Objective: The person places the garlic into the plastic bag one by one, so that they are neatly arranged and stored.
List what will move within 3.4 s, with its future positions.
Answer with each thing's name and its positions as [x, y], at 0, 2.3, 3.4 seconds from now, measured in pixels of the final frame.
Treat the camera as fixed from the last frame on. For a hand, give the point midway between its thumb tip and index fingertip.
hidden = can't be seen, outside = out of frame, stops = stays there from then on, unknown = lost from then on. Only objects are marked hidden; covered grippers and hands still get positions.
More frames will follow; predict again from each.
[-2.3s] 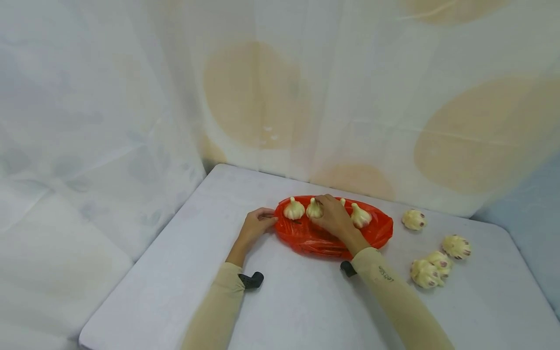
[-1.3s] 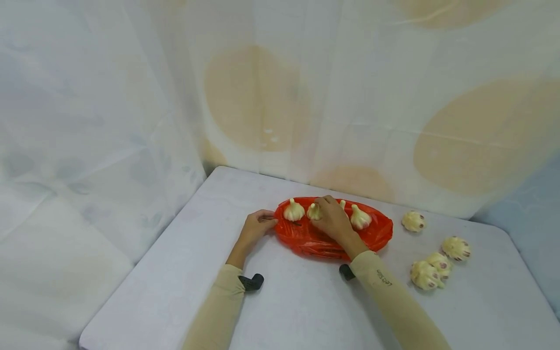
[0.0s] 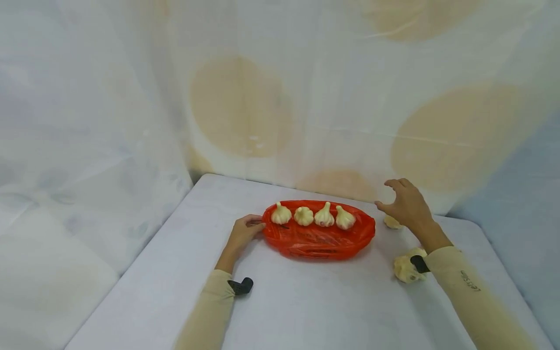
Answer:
white garlic bulb: hidden [433, 243] [409, 208]
right hand: [382, 195] [440, 237] [405, 206]

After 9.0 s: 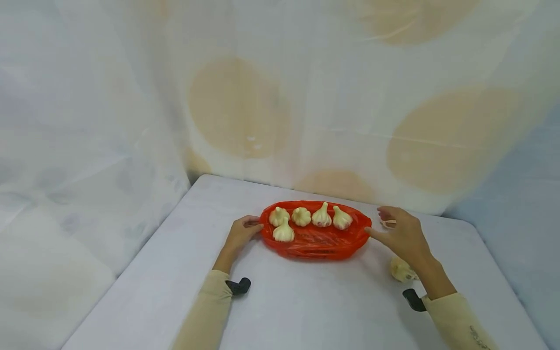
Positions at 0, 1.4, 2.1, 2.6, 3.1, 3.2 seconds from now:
white garlic bulb: hidden [412, 256] [412, 254] [399, 232] [363, 215] [354, 213]
right hand: [372, 221] [413, 265] [413, 260] [398, 234] [359, 217] [351, 216]

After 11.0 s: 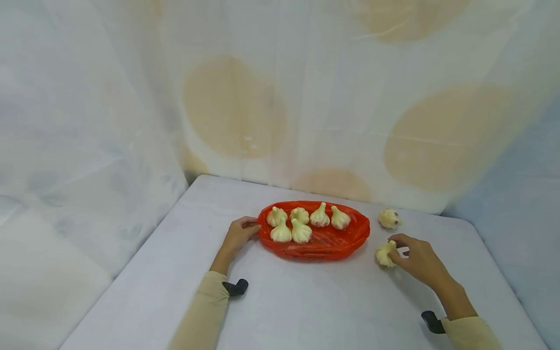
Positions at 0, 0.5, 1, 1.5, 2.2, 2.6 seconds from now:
white garlic bulb: [387, 255] [383, 252] [382, 250] [382, 233] [347, 217] [333, 223]
right hand: [389, 248] [381, 249] [380, 249] [381, 233] [348, 216] [333, 221]

